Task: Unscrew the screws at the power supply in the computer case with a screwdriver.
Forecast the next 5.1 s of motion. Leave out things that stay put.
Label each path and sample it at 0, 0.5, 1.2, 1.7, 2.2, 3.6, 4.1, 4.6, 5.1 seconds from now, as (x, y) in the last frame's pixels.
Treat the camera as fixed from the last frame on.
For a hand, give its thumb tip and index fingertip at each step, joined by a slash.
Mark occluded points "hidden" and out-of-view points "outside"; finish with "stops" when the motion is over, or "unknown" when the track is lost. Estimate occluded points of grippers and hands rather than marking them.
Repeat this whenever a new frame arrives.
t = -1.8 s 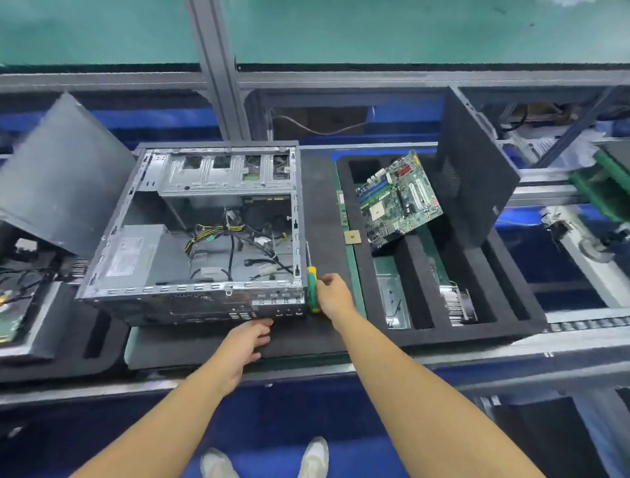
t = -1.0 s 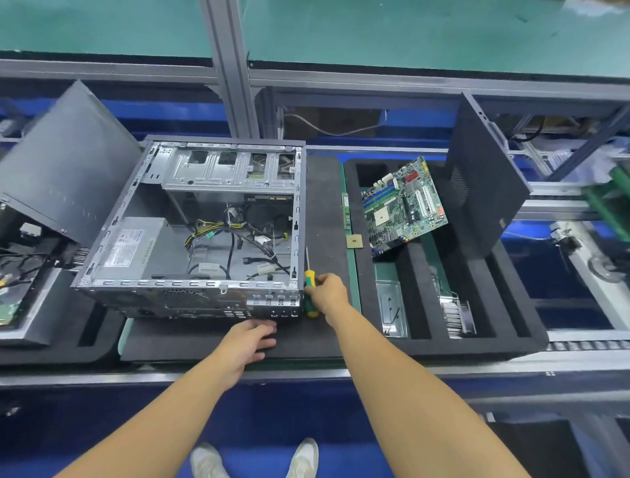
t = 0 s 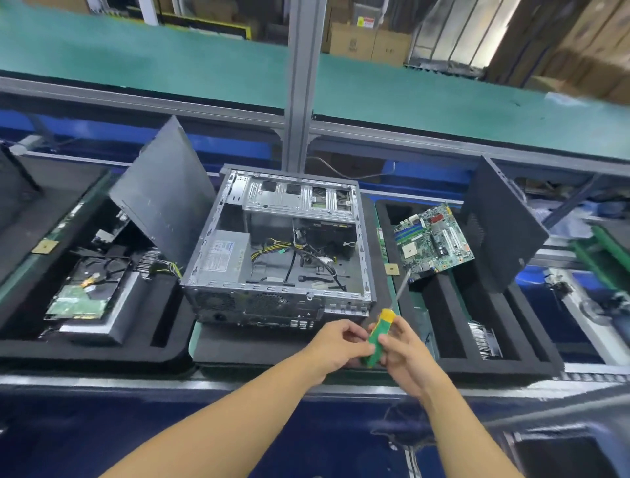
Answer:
green and yellow screwdriver: (385, 321) (297, 296) (303, 297) (309, 289) (296, 312) (255, 338) (259, 337) stops
left hand: (373, 351)/(367, 341) (247, 294)/(252, 291) (223, 298)/(223, 252) (243, 297)/(239, 253) (253, 283)/(251, 242) (256, 289)/(267, 252) (262, 285)/(268, 251) stops
right hand: (374, 338)/(374, 320) (287, 311)/(291, 289) (297, 310)/(299, 289) (306, 299)/(311, 276) (297, 319)/(290, 304) (255, 331)/(252, 314) (261, 328)/(256, 311) (264, 328)/(260, 325) (258, 334)/(249, 340)

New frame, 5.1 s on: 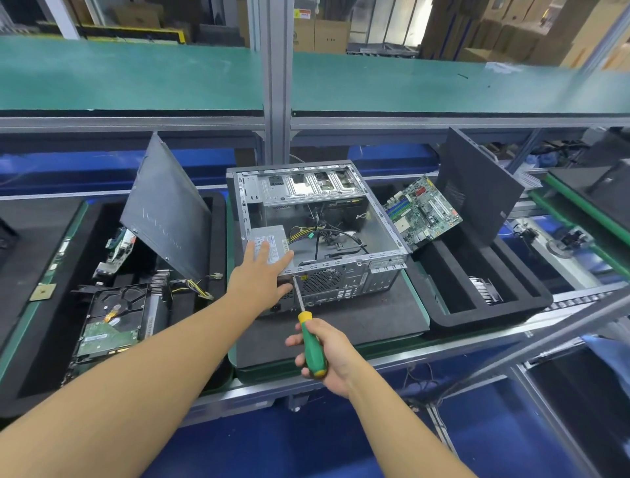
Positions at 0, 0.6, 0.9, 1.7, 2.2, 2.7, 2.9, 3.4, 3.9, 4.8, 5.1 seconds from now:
left hand: (294, 281)/(291, 245) (293, 279)/(291, 245) (292, 279)/(291, 246) (293, 281)/(290, 246) (288, 276)/(290, 245) (284, 277)/(290, 245) (284, 277)/(289, 244) (279, 277)/(289, 244) (279, 276)/(289, 244) stops
right hand: (303, 324)/(295, 331) (302, 325)/(304, 331) (301, 319)/(299, 329) (302, 319)/(297, 330) (298, 325)/(305, 330) (309, 326)/(295, 335) (306, 320)/(308, 330) (304, 324)/(294, 335) (308, 320)/(294, 330) (305, 317)/(295, 327) (300, 314)/(297, 325)

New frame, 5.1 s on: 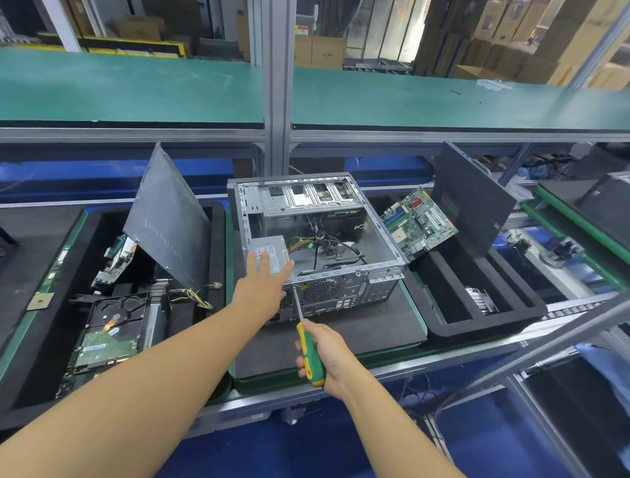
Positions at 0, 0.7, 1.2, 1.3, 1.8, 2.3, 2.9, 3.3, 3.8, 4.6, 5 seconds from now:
left hand: (284, 287)/(290, 254) (286, 288)/(291, 254) (288, 293)/(291, 254) (289, 295)/(291, 254) (292, 301)/(292, 255) (290, 303)/(292, 255) (287, 301)/(291, 255) stops

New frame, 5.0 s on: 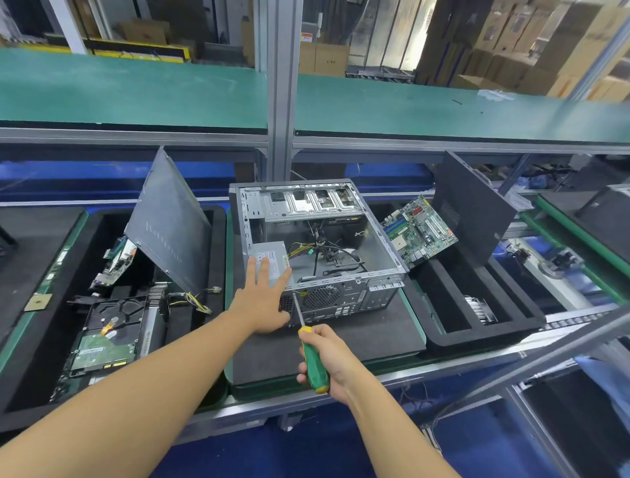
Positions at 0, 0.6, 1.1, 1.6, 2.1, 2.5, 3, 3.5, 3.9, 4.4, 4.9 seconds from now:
green and yellow screwdriver: (308, 340) (305, 340) (306, 338) (308, 338) (308, 338) (304, 338) (309, 340) (311, 342) (340, 323) (385, 292) (461, 299)
left hand: (284, 311)/(287, 265) (272, 309)/(282, 270) (263, 302)/(283, 269) (256, 309)/(281, 270) (262, 296)/(284, 273) (262, 296)/(281, 275) (288, 298)/(287, 319) (298, 294)/(299, 298) (304, 304)/(306, 307) (364, 290)/(366, 302) (437, 273)/(441, 282)
right hand: (298, 337)/(304, 341) (298, 334)/(300, 342) (305, 332)/(296, 344) (304, 329)/(299, 342) (304, 334)/(306, 341) (306, 331)/(290, 343) (301, 336)/(306, 340) (304, 338)/(308, 341) (323, 322)/(326, 324) (365, 294)/(365, 294) (451, 305)/(453, 306)

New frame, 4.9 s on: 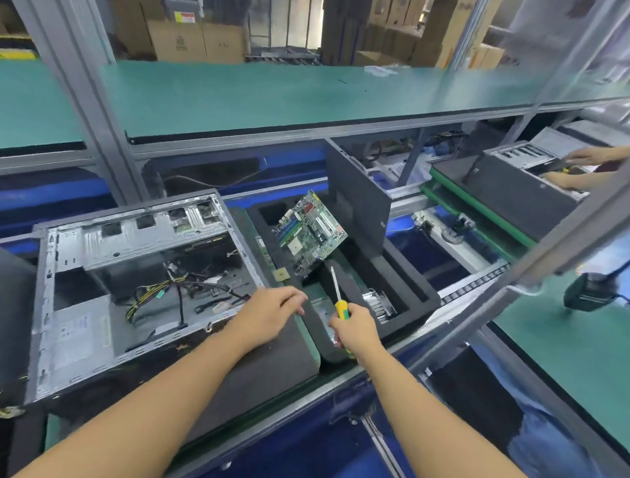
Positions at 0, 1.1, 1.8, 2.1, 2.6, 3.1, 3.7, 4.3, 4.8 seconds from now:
green and yellow screwdriver: (343, 311) (320, 279) (131, 359) (106, 441) outside outside (91, 477) outside outside
left hand: (299, 297)/(307, 305) (290, 282)/(298, 283) (55, 407)/(86, 331) (76, 402)/(90, 329) (76, 398)/(88, 327) stops
right hand: (333, 320)/(334, 322) (317, 281)/(310, 283) (118, 367)/(120, 358) (96, 449)/(92, 441) outside/(102, 449) outside/(90, 446) outside/(90, 446) outside/(90, 450) outside/(79, 453)

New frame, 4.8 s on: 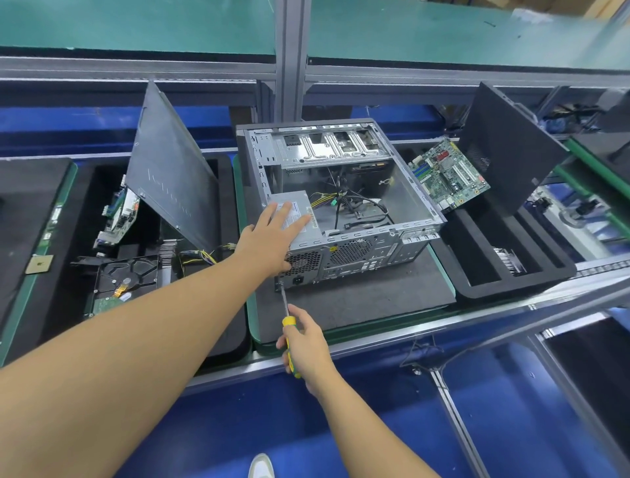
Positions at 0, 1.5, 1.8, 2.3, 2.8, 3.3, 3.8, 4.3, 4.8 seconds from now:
right hand: (287, 324)/(284, 305) (289, 330)/(286, 306) (290, 332)/(287, 307) (294, 329)/(295, 318) (291, 331)/(286, 317) (291, 329)/(286, 315) (290, 330)/(286, 315) (298, 323)/(289, 328) (291, 325)/(285, 333)

